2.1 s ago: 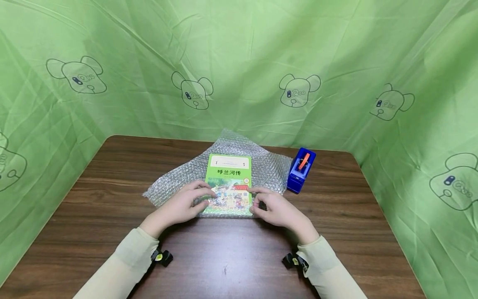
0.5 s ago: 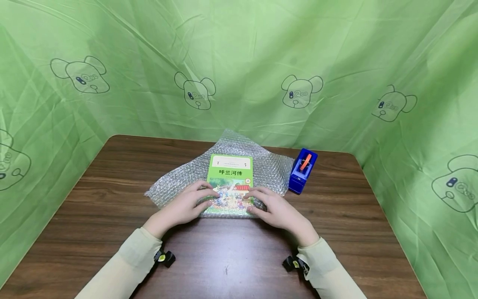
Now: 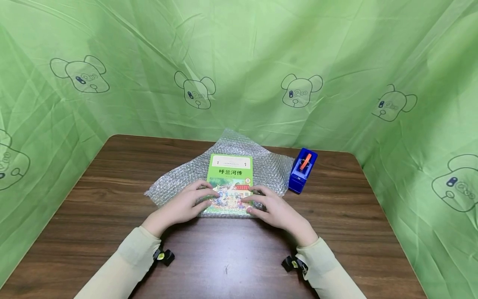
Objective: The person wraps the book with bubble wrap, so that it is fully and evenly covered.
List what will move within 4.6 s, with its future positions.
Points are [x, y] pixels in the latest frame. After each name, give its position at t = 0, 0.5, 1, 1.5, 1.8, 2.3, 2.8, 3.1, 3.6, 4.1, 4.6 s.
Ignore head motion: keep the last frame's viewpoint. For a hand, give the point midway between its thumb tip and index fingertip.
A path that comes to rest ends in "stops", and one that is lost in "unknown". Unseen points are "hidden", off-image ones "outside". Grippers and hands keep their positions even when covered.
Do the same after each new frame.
left hand: [213, 201] [212, 201] [212, 201] [211, 200] [210, 200] [205, 198] [204, 159] [203, 149] [209, 145] [213, 143] [217, 142]

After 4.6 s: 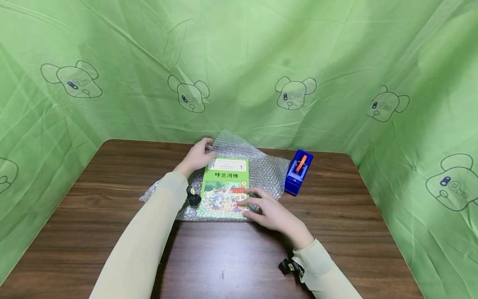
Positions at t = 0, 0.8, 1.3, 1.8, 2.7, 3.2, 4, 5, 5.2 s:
left hand: [212, 145] [221, 148] [221, 152] [220, 160] [221, 170] [219, 176] [220, 187] stops

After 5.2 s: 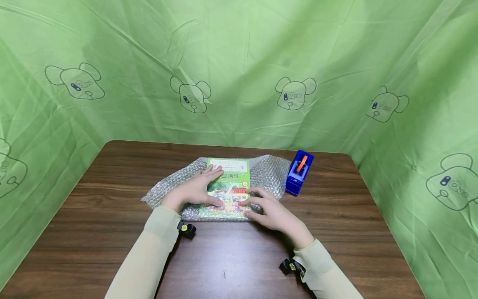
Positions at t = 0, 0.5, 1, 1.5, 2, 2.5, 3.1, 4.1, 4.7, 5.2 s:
right hand: [241, 212] [241, 211] [242, 211] [253, 204] [276, 196] [286, 197] [283, 199] [277, 191] stops

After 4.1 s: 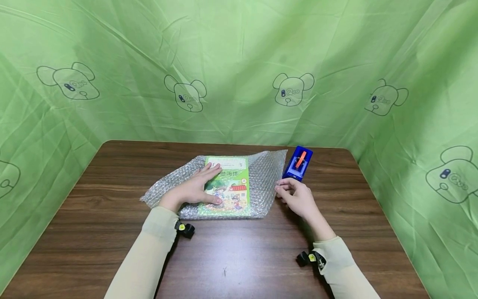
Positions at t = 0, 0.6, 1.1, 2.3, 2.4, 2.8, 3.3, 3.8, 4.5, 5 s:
right hand: [276, 188] [275, 189] [275, 186] [269, 182] [268, 181] [257, 178] [246, 178] [234, 180] [230, 184] [227, 183]

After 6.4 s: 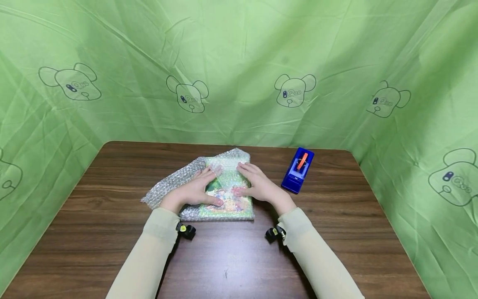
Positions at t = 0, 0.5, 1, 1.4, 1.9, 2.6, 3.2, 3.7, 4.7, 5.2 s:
left hand: [221, 186] [220, 186] [218, 186] [212, 176] [218, 183] [218, 183] [219, 184] [219, 184] [212, 185] [175, 173]

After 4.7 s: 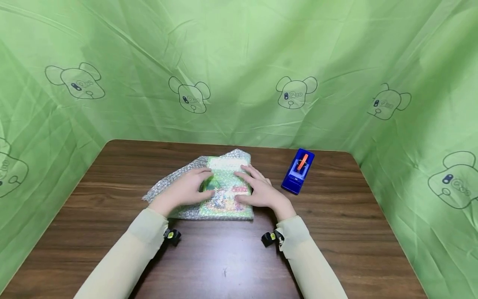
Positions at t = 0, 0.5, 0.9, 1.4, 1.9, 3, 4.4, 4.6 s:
left hand: [212, 183] [176, 170] [162, 165] [160, 172] [161, 176] [161, 177] [170, 170] [176, 166]

